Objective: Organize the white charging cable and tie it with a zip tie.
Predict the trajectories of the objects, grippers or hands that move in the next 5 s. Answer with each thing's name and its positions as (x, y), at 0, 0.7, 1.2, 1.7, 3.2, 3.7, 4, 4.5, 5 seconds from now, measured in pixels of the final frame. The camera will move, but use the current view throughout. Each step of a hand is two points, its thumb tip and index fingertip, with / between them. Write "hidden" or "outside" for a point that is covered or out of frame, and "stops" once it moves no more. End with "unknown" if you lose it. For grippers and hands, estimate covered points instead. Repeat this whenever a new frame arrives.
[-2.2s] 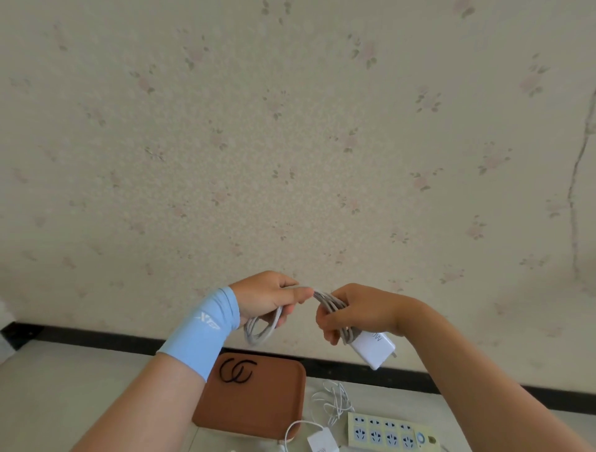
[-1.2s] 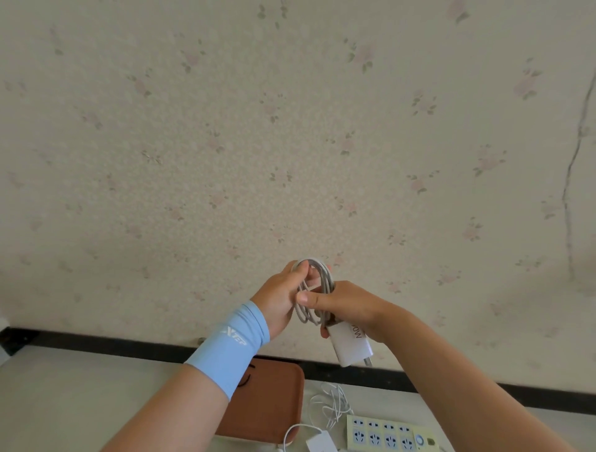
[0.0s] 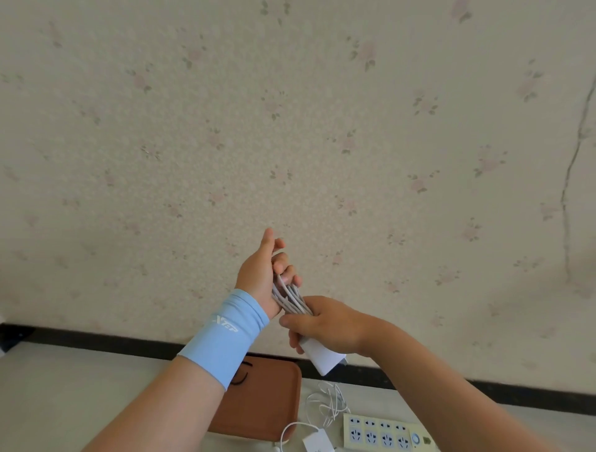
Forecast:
white 90W charger with coiled cable: (304, 322) (273, 312) (243, 348) (210, 355) (195, 360) (232, 340) (261, 349) (282, 327) (281, 309)
black cable tie: (217, 372) (217, 372) (217, 372) hidden (239, 329) (268, 290) (273, 285) (300, 300) (294, 282)
left hand: (274, 229)/(287, 247) (280, 272)/(287, 290) (278, 321)/(272, 326) (225, 335)/(229, 339) (210, 343)/(205, 352) (253, 319)/(247, 326) (284, 315)/(282, 326) (311, 323)/(309, 319) (280, 259)/(296, 299)
right hand: (279, 318)/(289, 329) (292, 297)/(273, 303) (254, 283)/(265, 302) (211, 295)/(223, 321) (245, 340)/(237, 337) (272, 279)/(257, 291) (275, 285)/(264, 296) (286, 297)/(299, 308) (294, 286)/(304, 305)

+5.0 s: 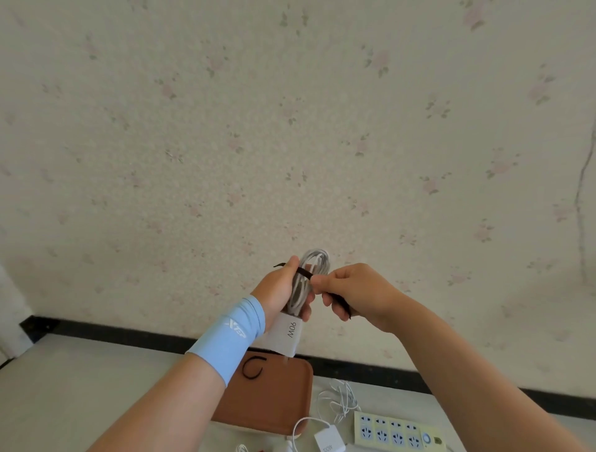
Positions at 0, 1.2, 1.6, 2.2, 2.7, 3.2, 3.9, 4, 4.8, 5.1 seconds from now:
white 90W charger with coiled cable: (297, 303) (307, 311) (314, 305) (303, 330) (290, 334) (281, 331) (312, 311) (313, 312) (299, 307) (299, 313)
black cable tie: (310, 277) (313, 296) (316, 294) (316, 298) (305, 299) (291, 293) (316, 287) (316, 289) (305, 292) (307, 299)
left hand: (297, 256)/(312, 294) (321, 275)/(312, 304) (324, 279)/(307, 302) (310, 279)/(319, 296) (300, 281)/(306, 300) (290, 273)/(297, 294) (314, 282)/(311, 295) (313, 283)/(312, 296) (306, 290)/(304, 293) (311, 300)/(304, 302)
right hand: (310, 281)/(320, 299) (331, 274)/(318, 293) (318, 285)/(319, 293) (326, 278)/(322, 282) (310, 288)/(307, 291) (299, 295)/(293, 296) (321, 300)/(325, 302) (322, 305)/(326, 302) (314, 299)/(317, 267) (315, 287)/(315, 306)

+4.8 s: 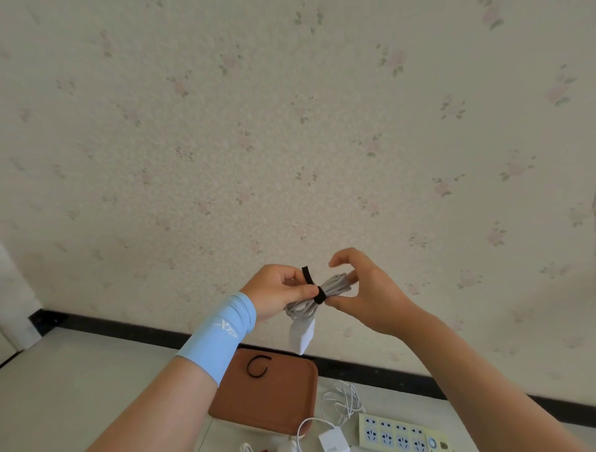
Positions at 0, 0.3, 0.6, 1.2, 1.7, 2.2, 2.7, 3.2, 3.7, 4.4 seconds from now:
white 90W charger with coiled cable: (309, 308) (308, 313) (311, 306) (315, 314) (316, 316) (319, 289) (310, 306) (290, 337) (281, 420) outside
black cable tie: (318, 293) (319, 300) (320, 300) (322, 308) (323, 312) (319, 270) (303, 279) (265, 323) (263, 416) hidden
left hand: (317, 291)/(314, 293) (321, 301)/(314, 302) (321, 293)/(317, 295) (318, 300)/(312, 287) (321, 300)/(316, 318) (315, 269)/(320, 279) (298, 279)/(277, 248) (280, 336)/(282, 324) (266, 423)/(270, 416) outside
right hand: (324, 299)/(328, 267) (325, 287)/(324, 307) (328, 289)/(322, 298) (329, 293)/(323, 294) (327, 294)/(323, 297) (320, 270)/(311, 270) (305, 311)/(301, 310) (288, 373)/(288, 326) (292, 441)/(289, 413) outside

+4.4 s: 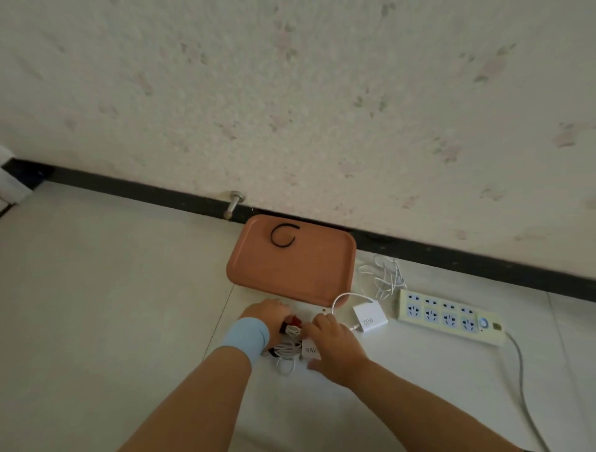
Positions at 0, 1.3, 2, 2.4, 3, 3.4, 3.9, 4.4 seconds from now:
white 90W charger with coiled cable: (298, 346) (319, 346) (319, 346) hidden hidden hidden hidden hidden
white charger with thin long cable: (371, 310) (436, 295) hidden hidden hidden hidden hidden hidden
left hand: (281, 332)/(285, 321) (366, 289)/(381, 284) (538, 139)/(540, 153) (522, 93)/(483, 143) outside outside (513, 7)/(517, 20) outside
right hand: (305, 365)/(304, 332) (396, 311)/(385, 267) (509, 211)/(495, 206) outside (554, 219)/(504, 255) outside/(538, 139) outside/(536, 108) (515, 221)/(487, 254)

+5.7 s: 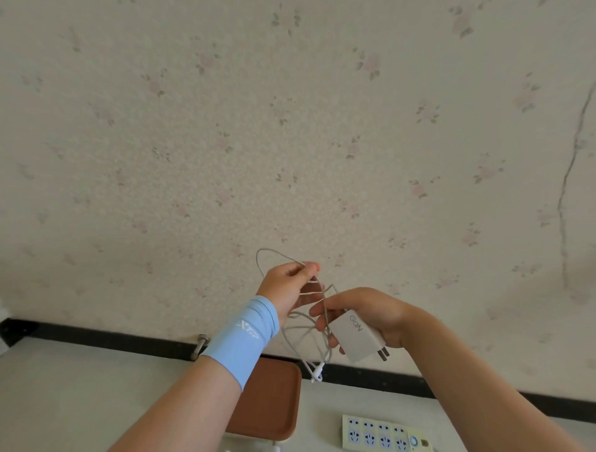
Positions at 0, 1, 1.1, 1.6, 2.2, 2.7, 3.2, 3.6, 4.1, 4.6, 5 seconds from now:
white charger with thin long cable: (345, 334) (356, 314) (358, 313) (348, 335) (352, 334) (352, 328) (338, 344) (335, 340) (340, 340) (339, 342) (342, 326)
left hand: (314, 267)/(322, 274) (336, 330)/(338, 323) (345, 329)/(344, 331) (308, 261)/(315, 268) (311, 251)/(320, 271) (335, 311)/(334, 305) (302, 268)/(305, 270) (276, 250)/(282, 253) (329, 292)/(329, 290) (272, 247)/(278, 251) (315, 325)/(323, 303)
right hand: (325, 305)/(315, 319) (347, 270)/(339, 282) (350, 266)/(340, 276) (328, 309)/(317, 317) (325, 308)/(329, 328) (330, 288)/(322, 303) (308, 321)/(302, 324) (312, 306)/(304, 318) (313, 305)/(310, 323) (312, 317)/(311, 336) (322, 285)/(313, 304)

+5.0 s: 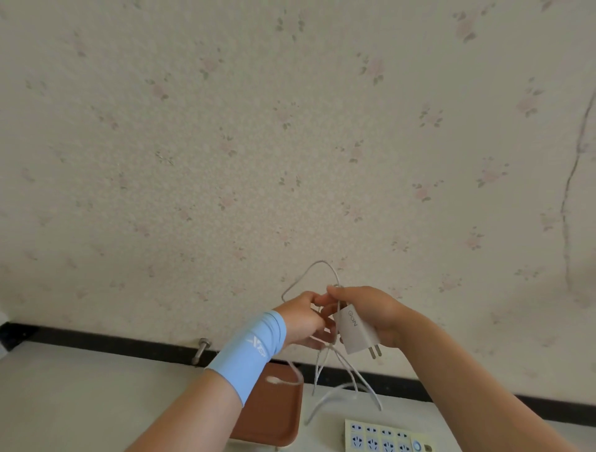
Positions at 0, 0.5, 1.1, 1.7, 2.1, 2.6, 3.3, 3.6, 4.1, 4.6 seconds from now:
white charger with thin long cable: (346, 331) (350, 311) (347, 348) (339, 336) (339, 334) (339, 325) (340, 344) (336, 352) (350, 342) (352, 357)
left hand: (320, 329)/(327, 307) (341, 313)/(331, 306) (274, 258)/(286, 263) (319, 277)/(327, 280) (293, 265)/(298, 268) (318, 317)/(331, 317) (321, 281)/(325, 290) (322, 281)/(320, 288) (309, 286)/(300, 306) (315, 311)/(311, 323)
right hand: (327, 289)/(317, 308) (339, 266)/(322, 279) (321, 314)/(307, 342) (318, 297)/(313, 317) (317, 292)/(305, 305) (332, 279)/(323, 294) (310, 302)/(305, 328) (314, 299)/(301, 323) (326, 305)/(328, 319) (319, 315)/(314, 337)

